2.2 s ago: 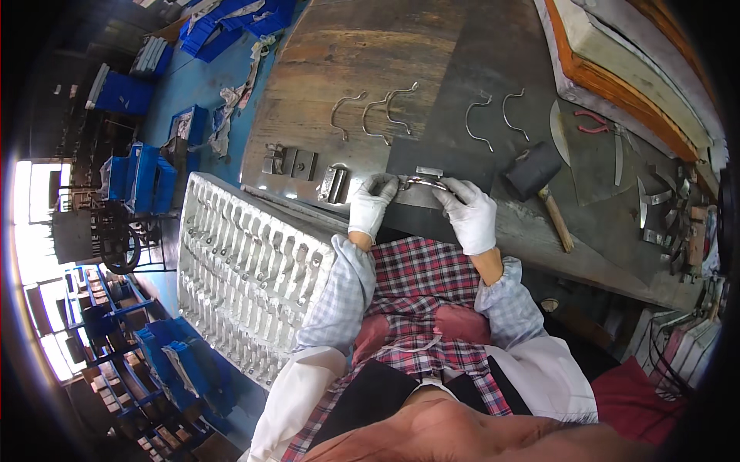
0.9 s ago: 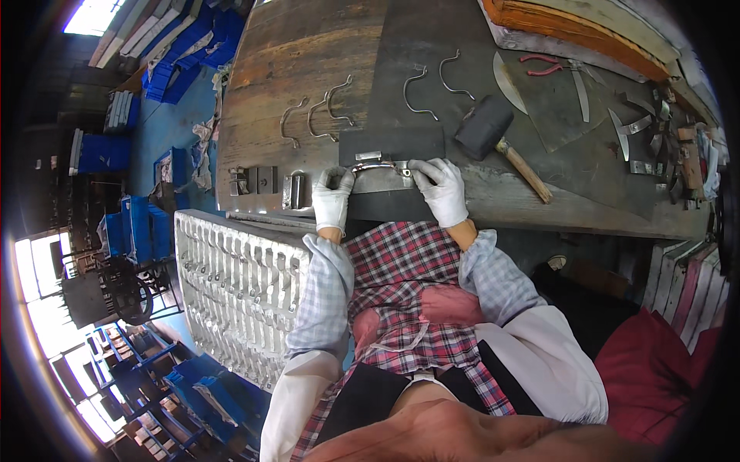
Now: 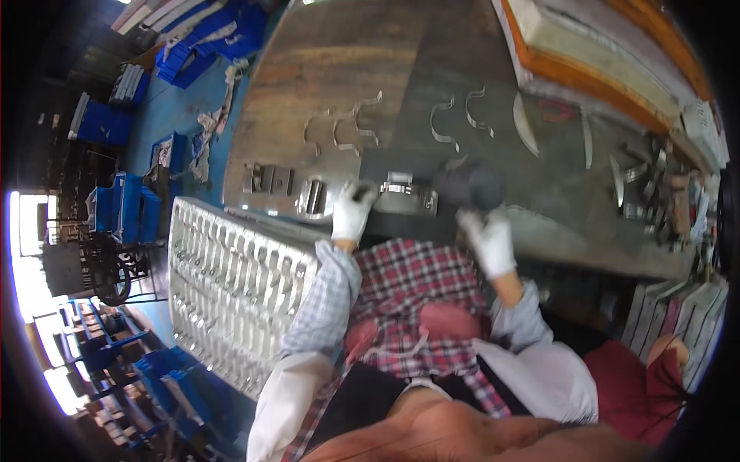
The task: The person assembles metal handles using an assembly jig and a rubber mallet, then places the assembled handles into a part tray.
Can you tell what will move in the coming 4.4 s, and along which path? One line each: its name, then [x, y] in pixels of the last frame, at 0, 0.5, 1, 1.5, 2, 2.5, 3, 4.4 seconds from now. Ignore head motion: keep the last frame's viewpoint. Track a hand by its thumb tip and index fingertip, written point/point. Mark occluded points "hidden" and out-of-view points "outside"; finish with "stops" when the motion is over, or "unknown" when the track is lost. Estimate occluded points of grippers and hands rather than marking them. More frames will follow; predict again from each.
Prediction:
black rubber mallet with wooden handle: [472, 192] [496, 157] [496, 157] [496, 157] [496, 157] [462, 146] [519, 179] [519, 179]
curved metal handle: [402, 189] [400, 191] [394, 188] [377, 109] [376, 113] stops
curved metal handle: [432, 124] [432, 124] [432, 124] [432, 124] [447, 109] [400, 215] [425, 220] [398, 183]
left hand: [375, 187]/[370, 182] [369, 193]/[362, 193] [374, 196]/[367, 196] [381, 110]/[375, 112] [429, 126]/[427, 110] [391, 217]/[388, 213] [410, 229]/[401, 227] [371, 187]/[362, 190]
right hand: [462, 215]/[469, 212] [432, 206]/[431, 198] [416, 210]/[417, 200] [395, 215]/[404, 167] [486, 178]/[497, 156] [470, 171]/[467, 184] [471, 219]/[471, 195] [427, 194]/[433, 175]

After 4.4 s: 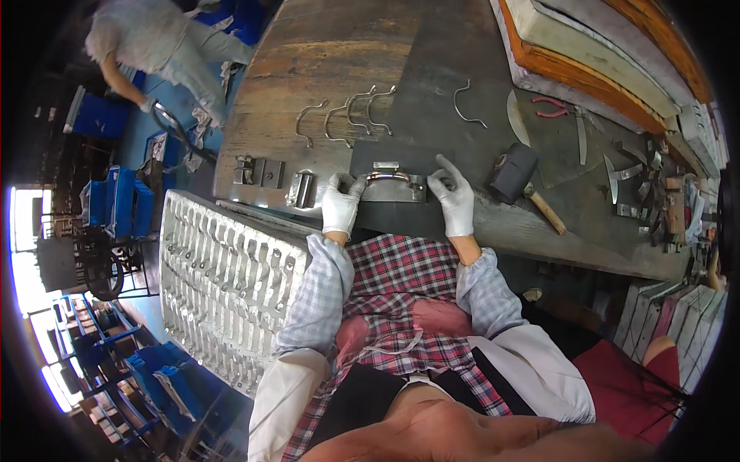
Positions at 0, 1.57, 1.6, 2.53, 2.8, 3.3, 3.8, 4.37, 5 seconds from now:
left hand: [363, 179]/[355, 183] [253, 330]/[246, 325] [260, 330]/[256, 326] [246, 318]/[239, 317] [239, 321]/[231, 318] [220, 279]/[209, 263] [198, 262]/[191, 256] [194, 269]/[193, 264] [196, 256]/[196, 257]
right hand: [420, 187]/[425, 168] [366, 102]/[365, 105] [361, 102]/[360, 105] [265, 299]/[256, 307] [296, 247]/[284, 252] [326, 169]/[310, 174] [335, 161]/[314, 167] [379, 167]/[365, 169] [421, 181]/[402, 179]

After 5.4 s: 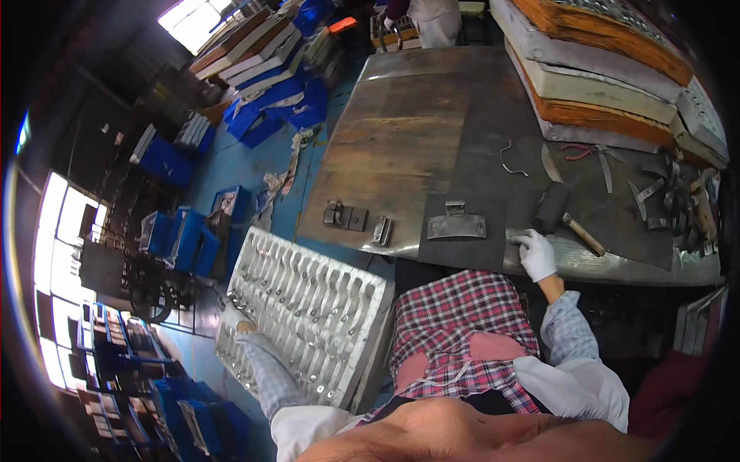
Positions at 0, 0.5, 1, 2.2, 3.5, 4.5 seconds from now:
left hand: [224, 293]/[228, 291] [434, 163]/[436, 158] [387, 220]/[379, 196] [245, 307]/[239, 296] [243, 244]/[248, 238] [474, 197]/[482, 192]
right hand: [523, 246]/[516, 243] [500, 235]/[498, 234] [511, 230]/[509, 227] [515, 221]/[514, 221] [509, 231]/[508, 231] [563, 218]/[567, 204]

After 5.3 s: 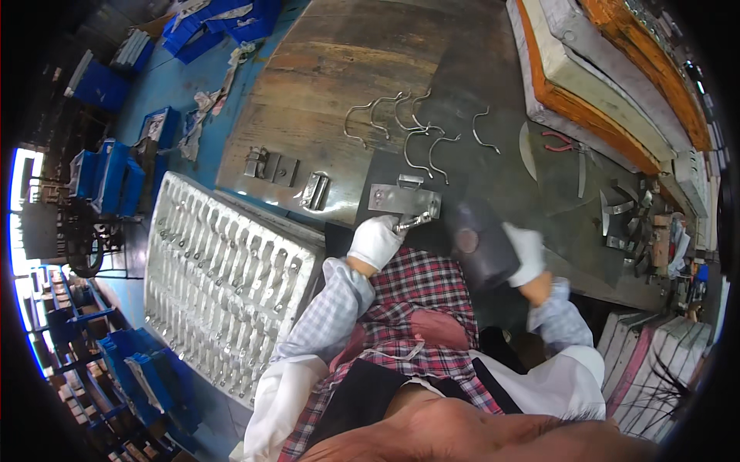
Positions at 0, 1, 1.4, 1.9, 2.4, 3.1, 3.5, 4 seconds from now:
black rubber mallet with wooden handle: [480, 243] [529, 221] [529, 221] [529, 221] [529, 221] [488, 238] [521, 200] [521, 200]
curved metal handle: [413, 222] [402, 195] [410, 192] [404, 187] [315, 104] [310, 118] stops
curved metal handle: [346, 121] [346, 121] [346, 121] [346, 121] [346, 121] [401, 225] [426, 238] [409, 194]
left hand: [405, 227]/[396, 230] [376, 196]/[372, 194] [377, 193]/[368, 199] [375, 190]/[369, 194] [340, 116]/[326, 113] [402, 216]/[396, 221] [414, 241]/[405, 239] [381, 199]/[375, 194]
right hand: [492, 247]/[492, 234] [417, 206]/[419, 197] [437, 208]/[439, 200] [421, 211]/[418, 193] [545, 224]/[552, 213] [482, 257]/[480, 244] [444, 251]/[444, 226] [440, 202]/[442, 189]

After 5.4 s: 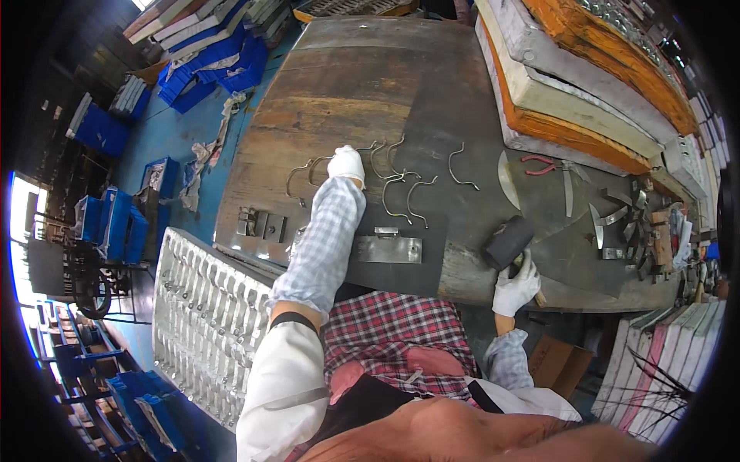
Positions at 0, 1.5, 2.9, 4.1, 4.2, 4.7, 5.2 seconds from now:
black rubber mallet with wooden handle: [510, 247] [504, 238] [486, 223] [487, 232] [485, 229] [465, 225] [509, 235]
curved metal handle: [356, 151] [393, 239] [389, 237] [328, 169] stops
curved metal handle: [372, 162] [372, 162] [372, 162] [380, 150] [368, 144] [384, 268] [377, 252]
left hand: [354, 158]/[346, 154] [364, 243]/[358, 240] [361, 240]/[354, 243] [376, 158]/[368, 159] [368, 153]/[356, 149] [379, 263]/[377, 258] [380, 258]/[391, 280]
right hand: [509, 267]/[530, 249] [424, 250]/[424, 239] [492, 245]/[498, 229] [482, 260]/[500, 244] [482, 258]/[498, 241] [452, 262]/[452, 266] [409, 302]/[407, 284]

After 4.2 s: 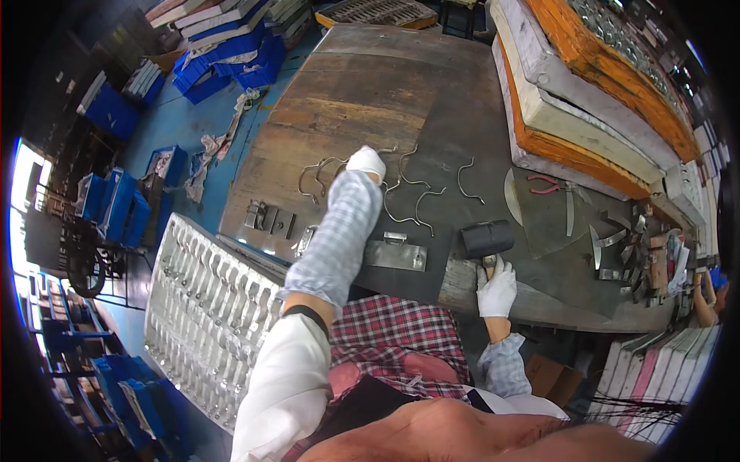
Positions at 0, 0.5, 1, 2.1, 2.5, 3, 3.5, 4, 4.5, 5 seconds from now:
black rubber mallet with wooden handle: [487, 244] [469, 237] [511, 251] [511, 251] [487, 257] [519, 254] [519, 254] [519, 254] [521, 256] [462, 290]
curved metal handle: [379, 152] [386, 274] [380, 256] [390, 279] [395, 276] [379, 268] [398, 243] [399, 246] [381, 291] [399, 271]
left hand: [379, 162]/[366, 157] [382, 270]/[380, 265] [385, 263]/[393, 286] [379, 270]/[386, 278] [390, 271]/[383, 274] [387, 265]/[398, 284] [371, 248]/[365, 246] [365, 246]/[359, 245] [379, 279]/[372, 287] [393, 269]/[387, 270]
right hand: [482, 271]/[499, 256] [455, 272]/[454, 276] [409, 309]/[408, 291] [455, 273]/[445, 261] [473, 280]/[475, 281] [428, 299]/[429, 281] [429, 256]/[431, 246] [424, 260]/[426, 251] [532, 264]/[540, 242] [478, 294]/[480, 282]

